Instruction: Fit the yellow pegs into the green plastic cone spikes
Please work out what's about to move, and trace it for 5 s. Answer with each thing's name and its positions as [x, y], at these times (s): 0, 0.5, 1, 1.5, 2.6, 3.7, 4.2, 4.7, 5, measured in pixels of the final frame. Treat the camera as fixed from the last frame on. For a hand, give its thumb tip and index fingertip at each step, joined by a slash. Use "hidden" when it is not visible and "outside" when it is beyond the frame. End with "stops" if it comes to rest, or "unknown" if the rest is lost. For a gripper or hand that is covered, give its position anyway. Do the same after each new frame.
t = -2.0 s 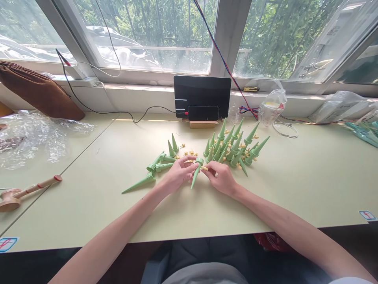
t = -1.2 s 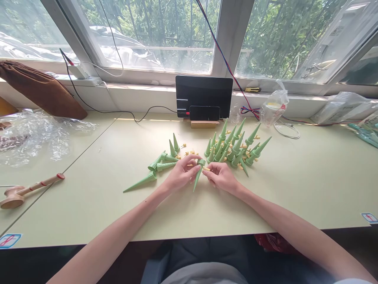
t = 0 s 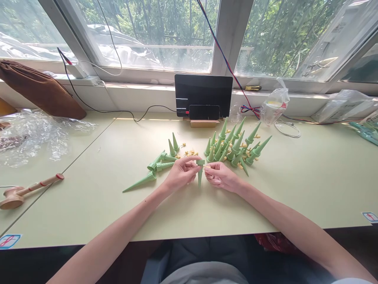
left hand: [203, 168]/[203, 161] [202, 168]/[199, 165] [202, 169]/[199, 166] [201, 169]/[198, 167] [203, 170]/[204, 166] [202, 171]/[201, 168] [201, 170]/[200, 168] [202, 171]/[201, 169] [202, 171]/[203, 168]
right hand: [205, 169]/[211, 177] [202, 174]/[206, 179] [201, 174]/[205, 180] [203, 172]/[208, 179] [203, 177]/[208, 180] [202, 177]/[208, 181] [201, 177]/[204, 182] [201, 178]/[204, 182] [203, 177]/[208, 182]

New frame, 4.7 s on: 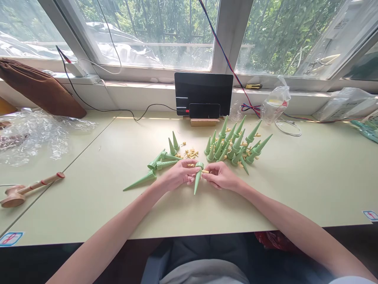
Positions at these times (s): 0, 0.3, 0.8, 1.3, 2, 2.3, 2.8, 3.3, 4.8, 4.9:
yellow valve peg: [206, 171] [206, 170] [206, 167] [204, 166] [202, 169] [202, 169] [202, 169] [202, 169] [198, 172] [197, 173]
left hand: [202, 169]/[201, 167] [202, 170]/[203, 167] [203, 166]/[203, 163] [203, 167]/[208, 158] [205, 172]/[207, 161] [205, 172]/[206, 162] [205, 172]/[206, 162] [205, 172]/[206, 161] [195, 170]/[196, 166] [195, 170]/[196, 165]

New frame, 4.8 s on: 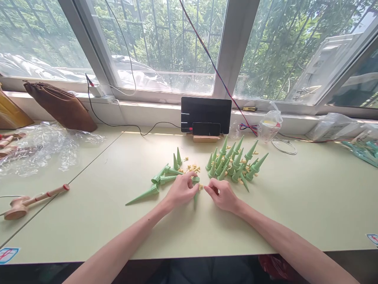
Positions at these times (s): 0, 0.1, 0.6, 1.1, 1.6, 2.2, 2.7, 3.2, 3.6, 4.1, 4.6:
left hand: [199, 185]/[199, 181] [198, 185]/[200, 180] [192, 176]/[199, 173] [206, 128]/[207, 123] [207, 133]/[211, 124] [206, 131]/[207, 121] [206, 131]/[205, 121] [205, 135]/[210, 132] [205, 130]/[213, 124] [206, 130]/[211, 124] [207, 132]/[210, 126]
right hand: [206, 187]/[213, 194] [205, 190]/[214, 196] [200, 198]/[217, 200] [199, 199]/[213, 205] [197, 199]/[209, 206] [195, 199]/[207, 206] [196, 198]/[208, 205] stops

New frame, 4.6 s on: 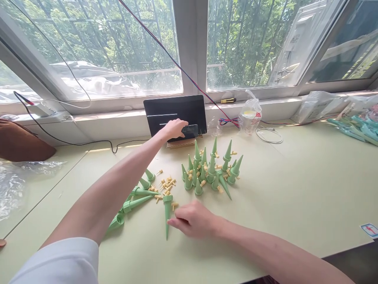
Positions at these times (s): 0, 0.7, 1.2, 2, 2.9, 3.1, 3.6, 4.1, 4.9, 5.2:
green plastic cone spike: [168, 213] [168, 213] [168, 213] [168, 213] [172, 216] [170, 216] [169, 217] [170, 221] [165, 209] [165, 210]
yellow valve peg: [174, 205] [174, 205] [174, 205] [174, 205] hidden hidden [175, 211] [175, 214] [171, 211] [170, 208]
small yellow peg: [160, 172] [160, 172] [160, 172] [160, 172] [160, 172] [160, 172] [160, 172] [166, 174] [171, 205] [173, 202]
left hand: [184, 136]/[187, 128] [176, 139]/[177, 132] [185, 126]/[181, 129] [162, 182]/[174, 178] [176, 204]/[177, 199] [174, 204]/[176, 201] [171, 204]/[174, 203] [173, 206]/[176, 201] [171, 204]/[175, 200] [169, 203]/[174, 199]
right hand: [170, 222]/[186, 225] [170, 222]/[187, 224] [171, 221]/[187, 224] [177, 215]/[189, 221] [180, 214]/[176, 214] [179, 213]/[177, 215] [170, 174]/[161, 172] [170, 171]/[166, 174] [178, 208]/[171, 211] [179, 205]/[175, 209]

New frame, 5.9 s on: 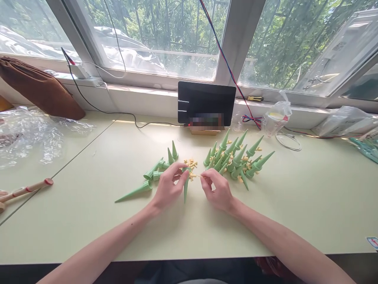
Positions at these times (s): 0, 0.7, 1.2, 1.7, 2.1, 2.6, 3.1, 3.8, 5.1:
left hand: [189, 172]/[190, 169] [190, 172]/[190, 169] [191, 173]/[192, 171] [193, 177]/[193, 172] stops
right hand: [203, 180]/[201, 180] [201, 180]/[199, 180] [200, 181]/[198, 179] [200, 180]/[198, 180] [200, 180]/[198, 179] [199, 179]/[198, 180] [199, 179]/[200, 184] [200, 179]/[208, 189] [198, 180]/[197, 178]

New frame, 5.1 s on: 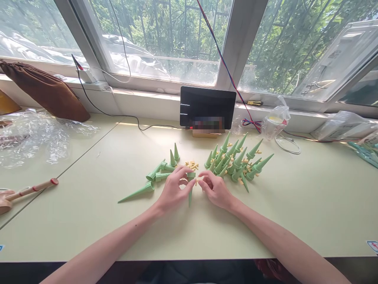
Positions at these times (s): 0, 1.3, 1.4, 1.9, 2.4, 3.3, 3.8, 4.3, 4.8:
left hand: [195, 179]/[196, 175] [194, 179]/[196, 175] [194, 179]/[196, 175] [194, 180]/[196, 176] [194, 179]/[196, 176] [195, 180]/[197, 177] [197, 181]/[198, 177] [199, 186]/[200, 175] [197, 185]/[199, 176]
right hand: [200, 182]/[198, 179] [200, 182]/[200, 183] [200, 181]/[200, 184] [200, 180]/[202, 188] [200, 182]/[202, 188] [199, 182]/[201, 186] [201, 181]/[206, 190] [201, 180]/[208, 191] [200, 182]/[202, 190]

